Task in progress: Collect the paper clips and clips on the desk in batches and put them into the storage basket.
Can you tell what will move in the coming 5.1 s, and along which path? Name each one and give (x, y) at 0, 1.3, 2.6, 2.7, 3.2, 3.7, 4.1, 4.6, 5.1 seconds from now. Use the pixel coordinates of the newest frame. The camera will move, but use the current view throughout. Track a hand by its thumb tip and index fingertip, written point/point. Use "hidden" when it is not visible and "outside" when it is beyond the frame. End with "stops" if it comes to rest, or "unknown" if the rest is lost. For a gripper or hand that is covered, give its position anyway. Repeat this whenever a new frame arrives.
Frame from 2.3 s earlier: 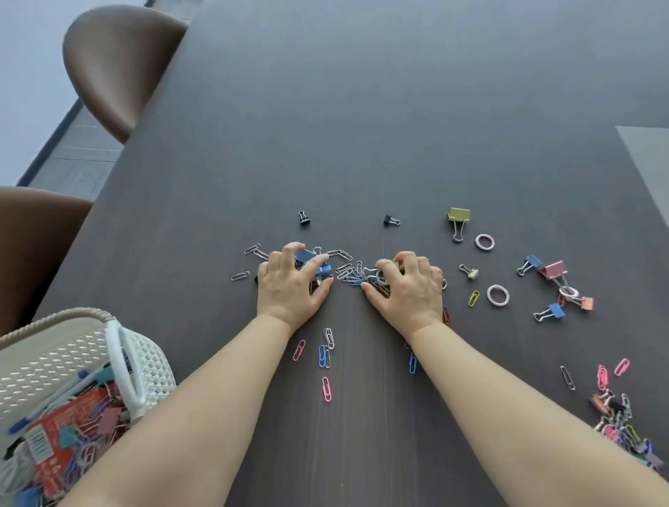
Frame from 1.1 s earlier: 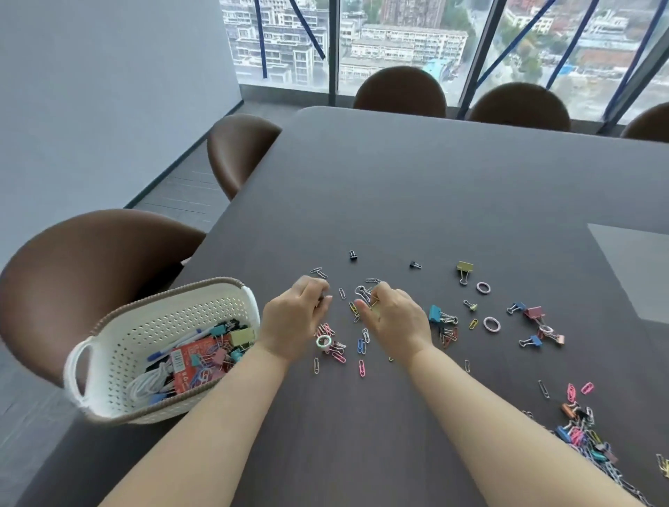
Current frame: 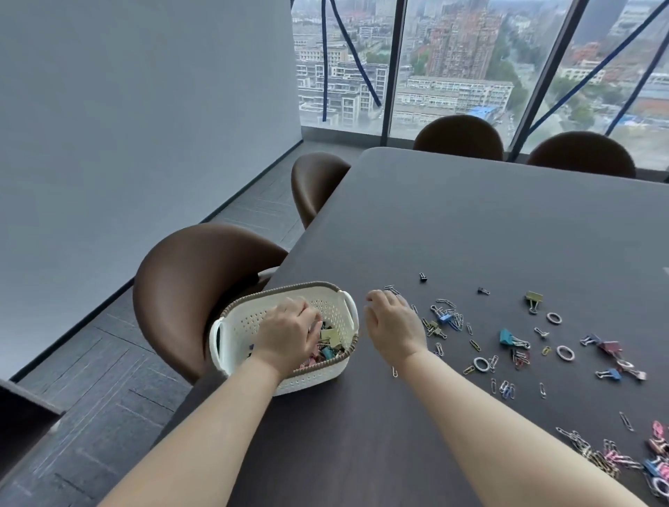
handful of assorted clips: hidden (519, 390) (527, 351) (527, 355) (491, 365) (324, 309) (277, 323) hidden hidden
handful of colorful clips: (656, 465) outside (582, 374) (580, 375) (554, 382) (391, 311) (321, 303) (318, 313) hidden
left hand: (318, 323)/(312, 328) (558, 458)/(540, 394) (539, 350)/(525, 345) (537, 356)/(525, 352) (496, 384)/(486, 372) (342, 307)/(322, 314) (290, 328)/(285, 305) (264, 327)/(280, 322) (252, 341)/(271, 332)
right hand: (367, 303)/(369, 299) (586, 477)/outside (564, 371)/(585, 364) (562, 375)/(584, 367) (553, 379)/(553, 374) (382, 310)/(382, 303) (307, 299)/(312, 295) (303, 305)/(310, 311) (302, 310)/(306, 300)

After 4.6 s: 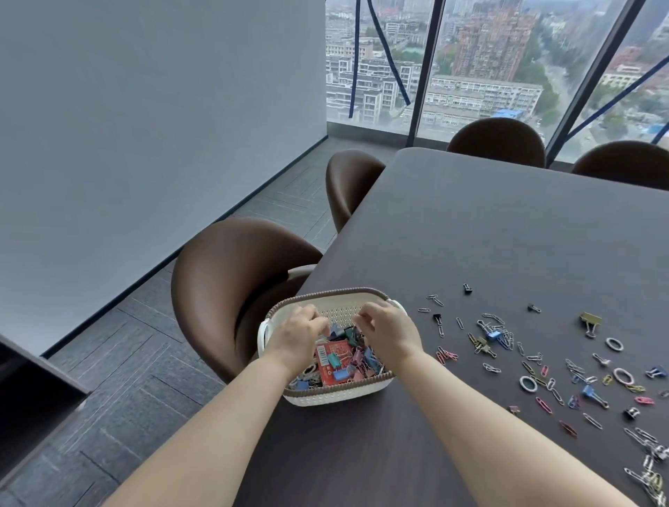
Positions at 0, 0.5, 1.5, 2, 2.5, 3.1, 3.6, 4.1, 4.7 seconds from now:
left hand: (312, 333)/(328, 329) (301, 347)/(319, 339) (509, 430)/(485, 382) outside/(616, 445) outside (626, 407)/(603, 361) (617, 391)/(578, 366) (552, 335)/(540, 309) (516, 321)/(506, 310)
right hand: (355, 313)/(361, 320) (356, 319)/(357, 307) (633, 494)/(646, 459) outside outside outside (652, 394)/(646, 370) (583, 340)/(579, 317) (560, 335)/(552, 315)

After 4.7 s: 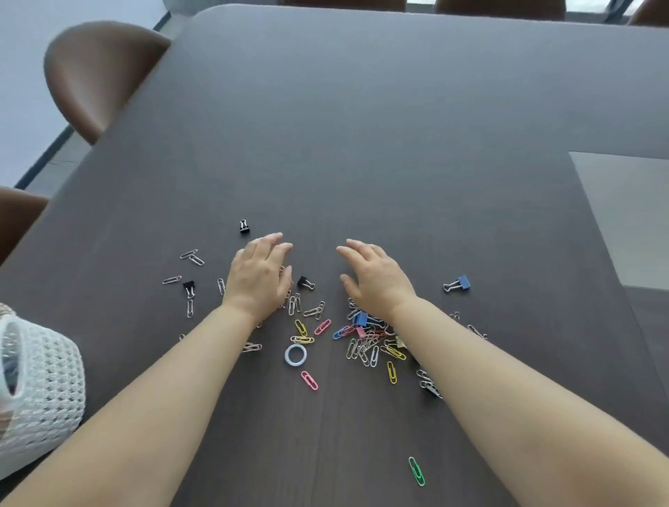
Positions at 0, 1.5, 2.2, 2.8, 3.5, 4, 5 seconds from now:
handful of assorted clips: hidden (258, 341) (307, 330) (310, 387) (335, 354) (340, 357) outside
handful of clips with yellow binder clip: hidden (390, 313) (408, 322) (420, 381) (419, 351) (410, 349) (14, 390)
left hand: (288, 266)/(285, 249) (262, 366)/(259, 315) (335, 332)/(321, 277) (331, 419)/(317, 337) (367, 385)/(349, 309) (355, 360)/(340, 348) outside
right hand: (343, 271)/(340, 242) (298, 336)/(293, 302) (405, 295)/(416, 263) (414, 400)/(421, 339) (391, 373)/(436, 307) (392, 366)/(407, 326) (14, 406)/outside

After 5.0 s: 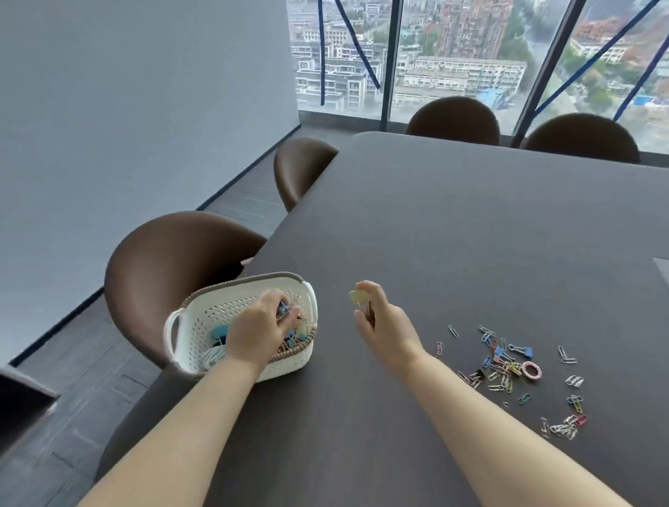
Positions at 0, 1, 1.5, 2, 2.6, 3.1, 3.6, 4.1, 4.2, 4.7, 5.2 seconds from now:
handful of clips with yellow binder clip: (363, 302) (257, 336) hidden hidden hidden hidden hidden hidden hidden hidden hidden
handful of paper clips: hidden hidden hidden (444, 392) (469, 352) (473, 355) (461, 373) (451, 367) (443, 351) (247, 301) (218, 307)
handful of clips with pink ring: (521, 369) (521, 369) (521, 369) (521, 369) (525, 368) (511, 382) (505, 374) (512, 387) (503, 372) (318, 301) (270, 304)
left hand: (297, 309)/(283, 306) (216, 319)/(233, 310) (342, 347)/(343, 323) (457, 424)/(441, 365) (485, 362)/(471, 316) (476, 363)/(472, 347) (474, 383)/(461, 368) (468, 371)/(442, 375) (457, 355)/(434, 359) (267, 289)/(246, 299) (224, 294)/(218, 314)
right hand: (359, 310)/(355, 286) (294, 320)/(272, 312) (399, 344)/(407, 312) (501, 436)/(547, 401) (500, 377)/(532, 330) (498, 385)/(498, 363) (496, 372)/(505, 376) (507, 377)/(512, 382) (499, 362)/(503, 369) (311, 294)/(320, 301) (259, 298)/(267, 300)

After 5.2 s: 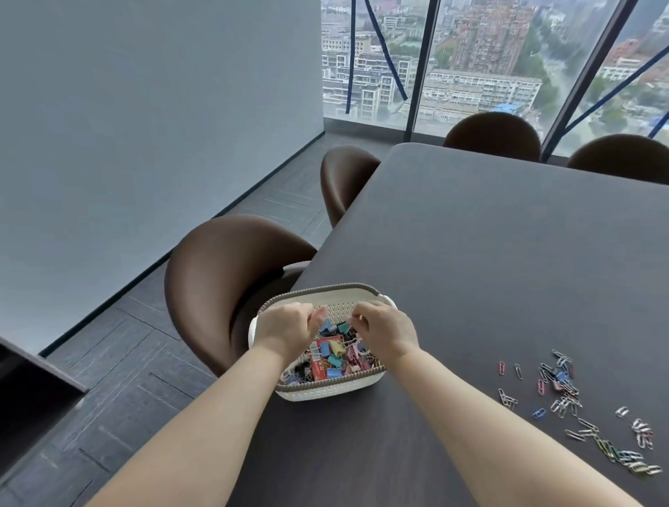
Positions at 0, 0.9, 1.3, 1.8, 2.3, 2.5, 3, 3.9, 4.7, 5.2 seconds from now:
handful of paper clips: hidden (524, 403) (532, 397) (527, 375) (544, 389) (538, 382) (548, 405) (408, 322) (302, 327) hidden
handful of assorted clips: (562, 384) (562, 384) (562, 384) (568, 384) (568, 413) (573, 414) (574, 413) (488, 334) (361, 321) hidden
left hand: (323, 306)/(306, 325) (514, 404)/(509, 363) (578, 443)/(528, 379) (544, 380)/(519, 347) (566, 437)/(534, 376) (556, 412)/(522, 349) (557, 415)/(545, 397) (420, 319)/(402, 325) (307, 329)/(308, 324) (337, 333)/(333, 320)
right hand: (351, 311)/(354, 313) (574, 415)/(584, 384) (609, 459)/(656, 433) (556, 394)/(572, 349) (563, 424)/(565, 397) (569, 418)/(577, 393) (571, 404)/(582, 415) (481, 326)/(486, 333) (357, 311)/(360, 317) (405, 324)/(396, 295)

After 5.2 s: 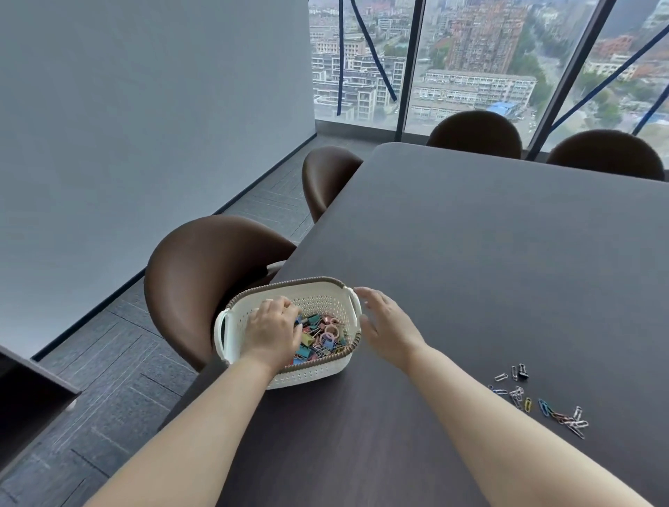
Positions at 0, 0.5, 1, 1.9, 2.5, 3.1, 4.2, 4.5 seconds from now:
small bunch of paper clips: (508, 393) (508, 393) (537, 377) (515, 375) (523, 374) (498, 377) (273, 328) hidden
small bunch of clips: (550, 411) (550, 411) (553, 401) (535, 399) (528, 391) (525, 386) (322, 322) hidden
left hand: (299, 323)/(296, 311) (468, 404)/(465, 373) (521, 406)/(489, 359) (490, 401)/(475, 367) (498, 391)/(472, 390) (472, 360)/(438, 382) (283, 334)/(280, 328) (349, 352)/(349, 343)
right hand: (360, 312)/(354, 285) (542, 404)/(539, 379) (527, 404)/(554, 374) (509, 415)/(531, 388) (514, 392)/(530, 403) (500, 377)/(528, 391) (323, 320)/(321, 309) (400, 347)/(401, 320)

